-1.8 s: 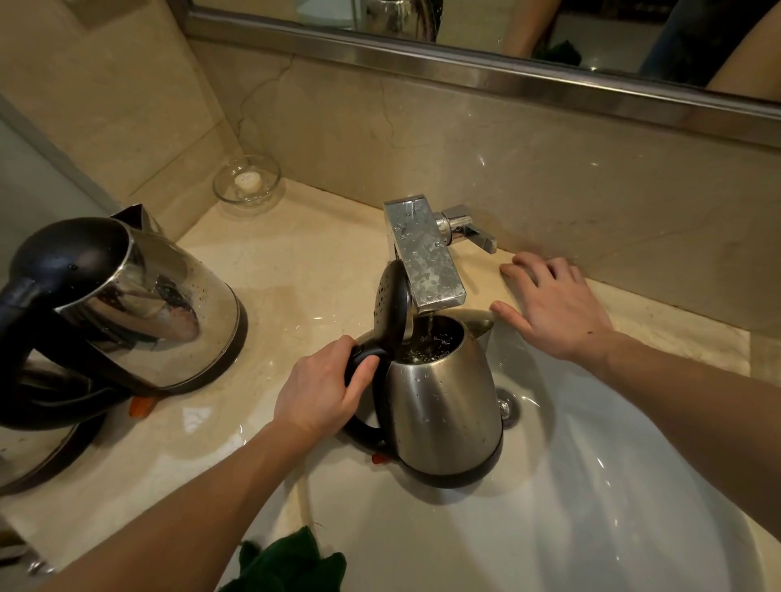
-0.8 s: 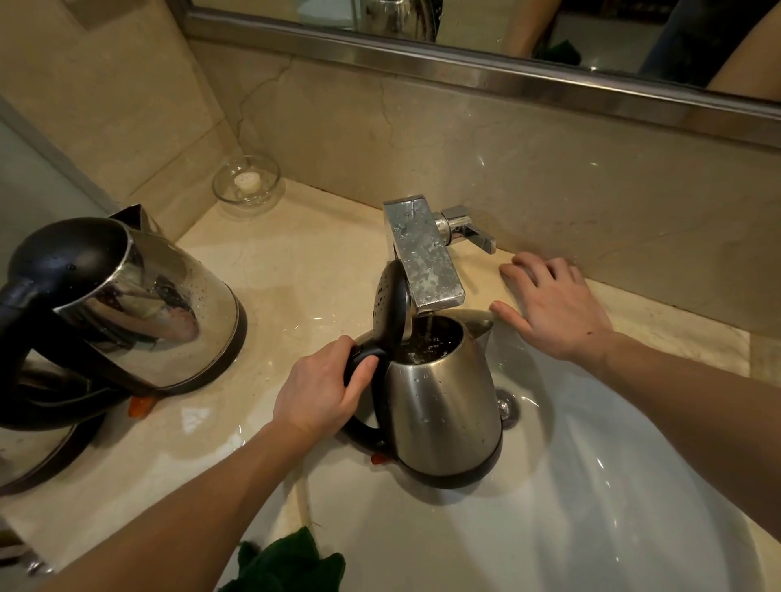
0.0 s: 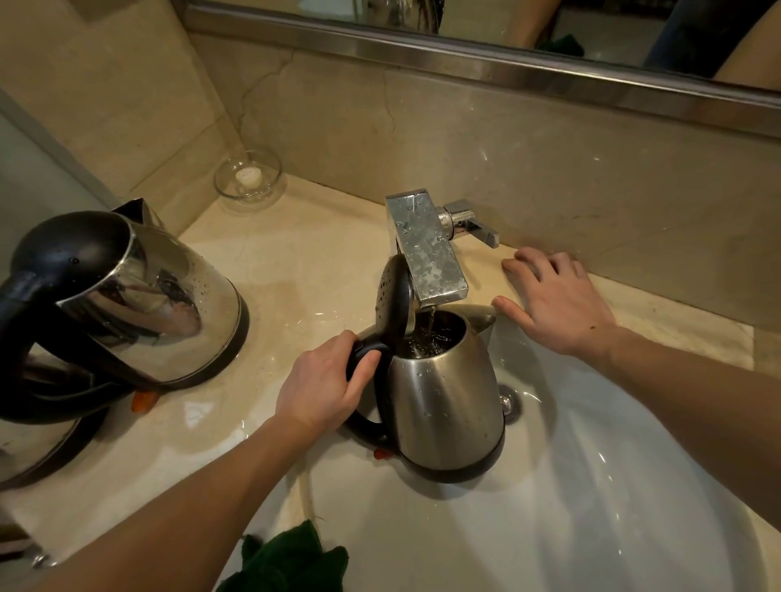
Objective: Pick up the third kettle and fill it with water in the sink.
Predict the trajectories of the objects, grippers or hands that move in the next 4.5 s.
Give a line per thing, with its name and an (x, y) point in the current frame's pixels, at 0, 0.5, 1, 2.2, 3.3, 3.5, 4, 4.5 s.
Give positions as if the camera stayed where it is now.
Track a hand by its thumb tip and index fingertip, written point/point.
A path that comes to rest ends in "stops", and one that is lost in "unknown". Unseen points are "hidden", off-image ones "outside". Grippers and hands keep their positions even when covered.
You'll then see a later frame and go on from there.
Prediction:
brushed steel kettle with black lid: (438, 393) (438, 393) (439, 395) (438, 393) (435, 428) (413, 454) (193, 463) (18, 520)
left hand: (377, 349)/(363, 350) (377, 347)/(363, 349) (376, 349)/(361, 354) (375, 349)/(360, 355) (346, 342)/(377, 382) (310, 334)/(329, 399) outside/(55, 417) outside
right hand: (497, 296)/(510, 269) (496, 294)/(509, 267) (498, 293)/(509, 262) (490, 212)/(484, 265) (494, 328)/(460, 349) (458, 319)/(480, 325) (129, 281)/(376, 241) (73, 340)/(181, 305)

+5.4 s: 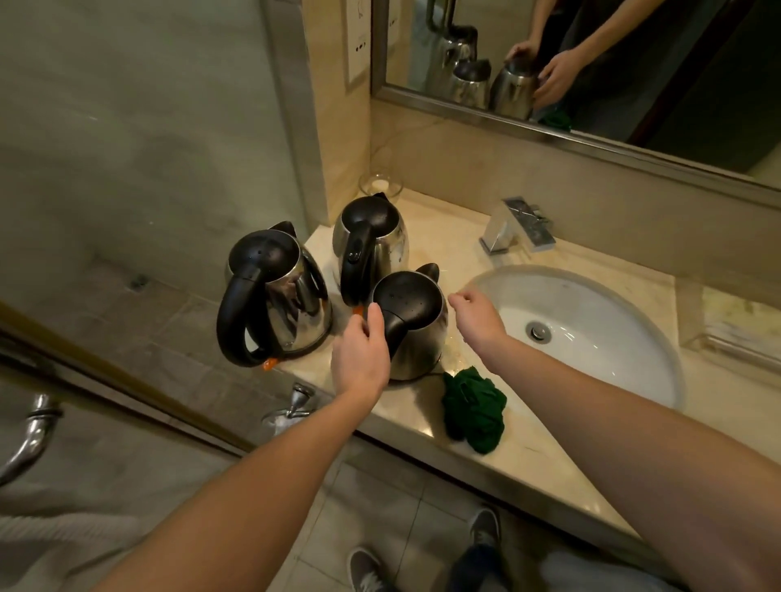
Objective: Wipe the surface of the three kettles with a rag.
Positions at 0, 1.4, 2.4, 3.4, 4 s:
green rag: (473, 409) (435, 352) (443, 355) (464, 348) (467, 331)
left hand: (373, 301)/(381, 333) (370, 292)/(377, 318) (368, 303)/(377, 329) (376, 300)/(380, 327) (361, 283)/(380, 315)
right hand: (454, 294)/(449, 297) (472, 304)/(459, 311) (466, 288)/(460, 312) (468, 276)/(455, 307) (476, 249)/(449, 284)

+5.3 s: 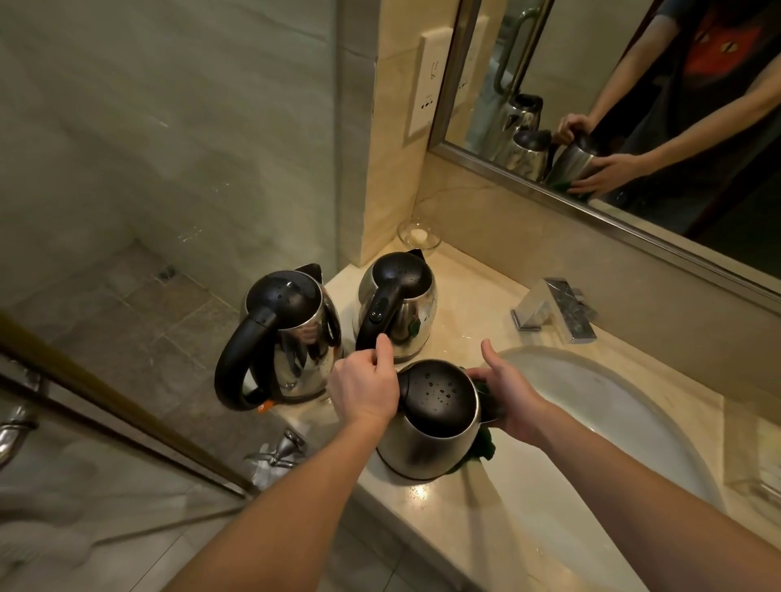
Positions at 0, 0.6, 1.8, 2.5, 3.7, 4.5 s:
brushed steel kettle with black lid: (431, 421) (432, 421) (432, 421) (429, 423) (409, 439) (425, 423)
green rag: (480, 439) (482, 437) (471, 370) (500, 353) (453, 380) (501, 405)
left hand: (381, 333)/(390, 379) (366, 337)/(386, 378) (379, 333)/(388, 375) (376, 337)/(383, 374) (384, 340)/(374, 368) (394, 341)/(381, 385)
right hand: (481, 340)/(450, 379) (459, 336)/(436, 371) (470, 311)/(448, 359) (534, 270)/(495, 313) (425, 463)/(433, 401) (535, 372)/(506, 388)

